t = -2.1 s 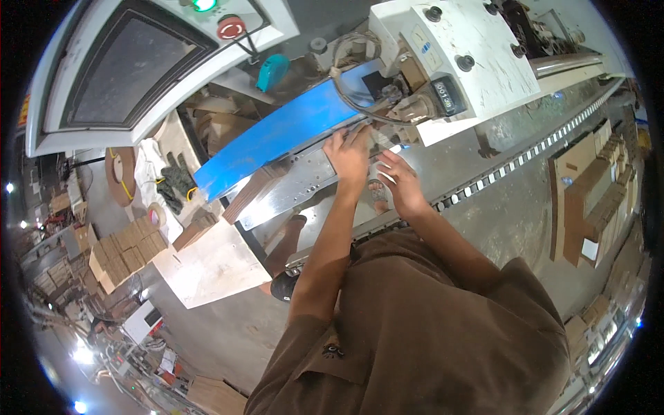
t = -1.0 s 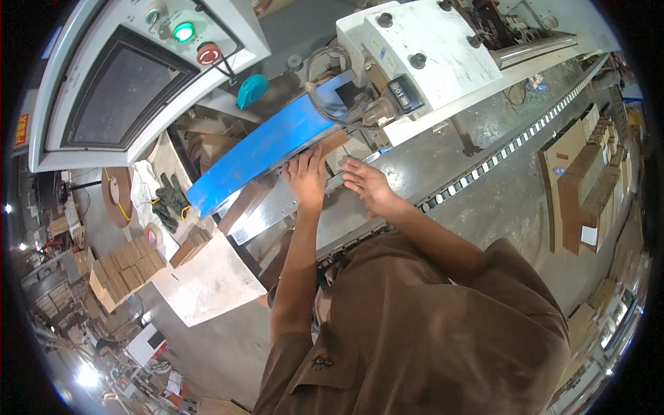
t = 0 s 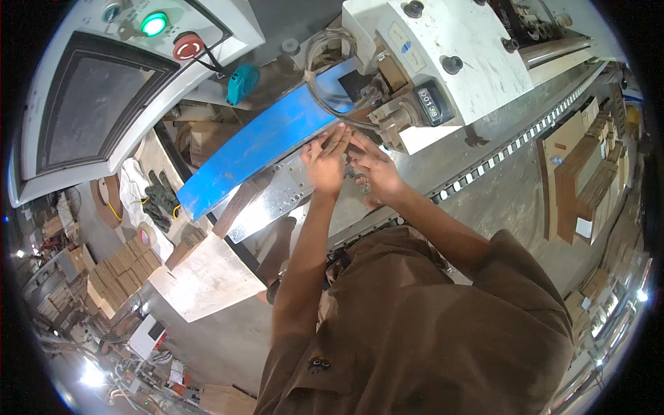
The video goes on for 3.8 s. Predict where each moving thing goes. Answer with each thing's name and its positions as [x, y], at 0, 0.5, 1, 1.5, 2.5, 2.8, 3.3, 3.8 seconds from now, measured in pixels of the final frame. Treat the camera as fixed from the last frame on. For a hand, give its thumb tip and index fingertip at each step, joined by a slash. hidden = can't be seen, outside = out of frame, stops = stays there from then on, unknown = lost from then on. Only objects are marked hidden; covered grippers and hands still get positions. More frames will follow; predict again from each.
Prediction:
brown wooden strip: [233, 210] [233, 210] [234, 203] [316, 143] [334, 137] [340, 126] hidden hidden
brown wooden strip: hidden hidden hidden [235, 207] [235, 207] [235, 207] [237, 202] [301, 162]
left hand: [340, 148]/[346, 132] [291, 175]/[291, 166] [242, 215]/[226, 205] [315, 156]/[310, 142] [338, 152]/[343, 138] [341, 138]/[342, 129] [245, 208]/[227, 197] [316, 163]/[308, 149]
right hand: [358, 159]/[352, 138] [357, 188]/[347, 174] [338, 189]/[325, 185] [345, 161]/[338, 154] [364, 150]/[354, 134] [376, 159]/[366, 143] [349, 166]/[336, 154] [363, 159]/[353, 153]

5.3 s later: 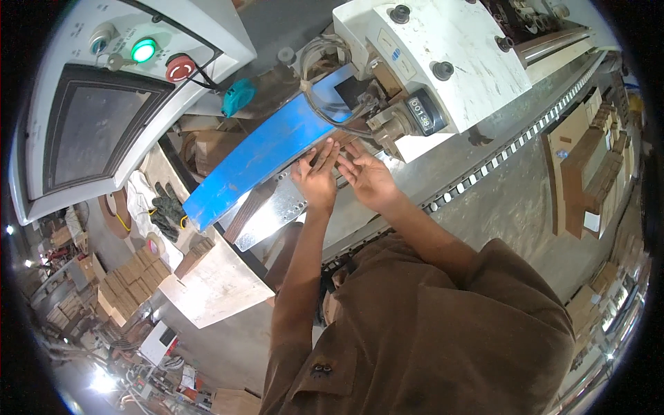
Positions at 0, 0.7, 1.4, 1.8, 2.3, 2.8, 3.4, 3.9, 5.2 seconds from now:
brown wooden strip: [245, 215] [245, 215] [302, 179] [313, 155] [316, 153] [345, 134] hidden hidden hidden
brown wooden strip: hidden hidden [246, 213] [246, 213] [246, 213] [246, 213] [249, 208] [301, 184] [336, 143]
left hand: [327, 163]/[335, 145] [280, 195]/[274, 186] [310, 185]/[299, 170] [314, 168]/[314, 155] [308, 178]/[315, 161] [351, 147]/[355, 134] [258, 214]/[242, 207] [312, 186]/[302, 172] [338, 157]/[344, 143]
right hand: [355, 159]/[351, 143] [363, 175]/[357, 167] [358, 170]/[351, 165] [333, 166]/[327, 156] [341, 169]/[333, 155] [370, 161]/[365, 140] [352, 173]/[344, 167] [366, 164]/[357, 161] [369, 156]/[359, 142]

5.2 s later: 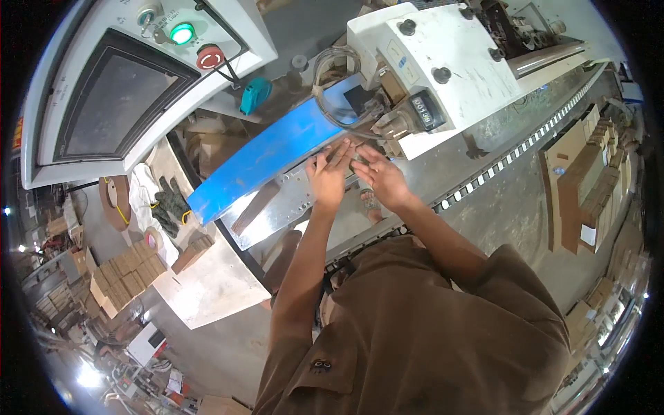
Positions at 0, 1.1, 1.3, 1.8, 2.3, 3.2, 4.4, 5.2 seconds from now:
brown wooden strip: [253, 209] [263, 206] [309, 184] [320, 153] [324, 154] hidden hidden hidden
brown wooden strip: hidden hidden [253, 209] [253, 209] [253, 209] [253, 209] [319, 157] [340, 150]
left hand: [342, 163]/[348, 150] [273, 211]/[262, 197] [312, 193]/[304, 177] [318, 171]/[320, 158] [319, 173]/[325, 158] [277, 200]/[270, 193] [309, 177]/[314, 164] [344, 162]/[348, 147]
right hand: [371, 162]/[361, 150] [365, 173]/[357, 167] [371, 173]/[363, 171] [339, 165]/[330, 163] [341, 169]/[332, 160] [368, 185]/[360, 179] [337, 170]/[330, 159] [367, 165]/[361, 147]

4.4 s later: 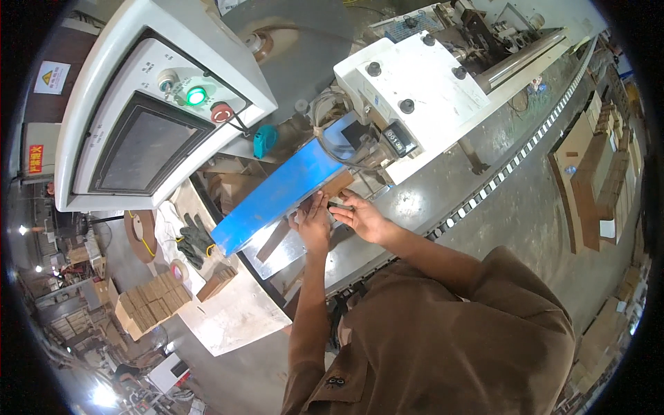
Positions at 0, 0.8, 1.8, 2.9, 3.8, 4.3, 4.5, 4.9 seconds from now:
brown wooden strip: [329, 191] [347, 183] hidden hidden hidden hidden hidden hidden
brown wooden strip: [274, 240] [274, 240] [320, 214] [333, 196] hidden hidden hidden hidden
left hand: [322, 210]/[325, 197] [352, 193]/[354, 179] [325, 219]/[316, 206] [345, 202]/[349, 185] [207, 304]/[206, 307] [209, 292]/[212, 282] [210, 291]/[212, 280] [216, 299]/[219, 289]
right hand: [345, 201]/[339, 192] [372, 194]/[367, 178] [373, 198]/[368, 189] [373, 185]/[366, 178] [248, 261]/[253, 248] [209, 281]/[221, 267] [217, 271]/[229, 258] [227, 278]/[238, 263]

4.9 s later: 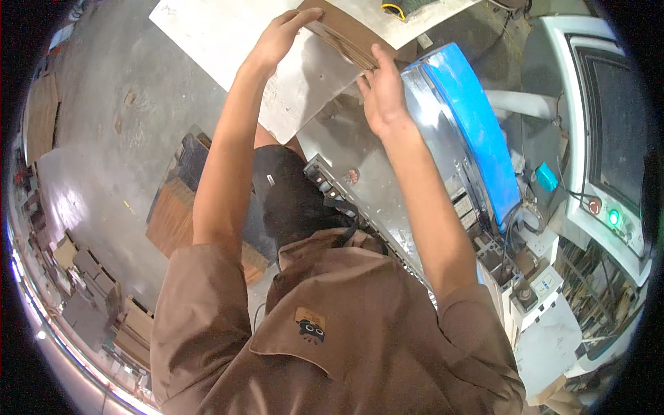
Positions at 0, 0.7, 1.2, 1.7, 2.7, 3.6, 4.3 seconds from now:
small stack of brown wooden strips: [345, 34] [424, 129] [446, 149] stops
brown wooden strip: hidden hidden [437, 131] [465, 199] [470, 205] hidden hidden
brown wooden strip: hidden hidden hidden [429, 125] [429, 125] [446, 145] [456, 181]
left hand: [314, 15]/[316, 14] [403, 110]/[389, 107] [415, 140]/[439, 118] [454, 196]/[470, 189] [459, 210]/[467, 213] [435, 155]/[456, 146] [442, 179]/[457, 185]
right hand: [375, 49]/[374, 53] [443, 148]/[434, 137] [450, 203]/[437, 181] [453, 231]/[448, 215] [461, 231]/[463, 214] [455, 229]/[455, 215] [455, 205]/[451, 187]

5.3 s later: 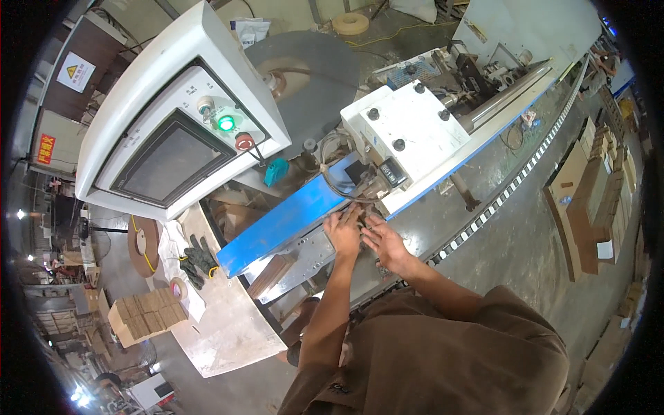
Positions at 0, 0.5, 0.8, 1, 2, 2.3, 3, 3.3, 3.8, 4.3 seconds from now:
brown wooden strip: [268, 275] [270, 275] [288, 268] [325, 243] [340, 221] [354, 214] hidden hidden hidden hidden
brown wooden strip: hidden hidden hidden [270, 276] [270, 276] [270, 276] [270, 275] [306, 268] [320, 270] [331, 249]
left hand: [352, 219]/[354, 209] [276, 286]/[259, 273] [294, 277]/[285, 262] [323, 254]/[318, 240] [340, 235]/[343, 221] [361, 220]/[362, 208] [274, 283]/[264, 274] [296, 261]/[293, 253] [321, 258]/[319, 250] [332, 243]/[331, 238]
right hand: [375, 227]/[370, 217] [352, 242]/[344, 239] [365, 239]/[356, 238] [369, 238]/[360, 239] [359, 233]/[352, 221] [374, 221]/[369, 213] [358, 236]/[349, 237] [358, 237]/[351, 240] [351, 249]/[349, 253] [345, 238]/[340, 236]

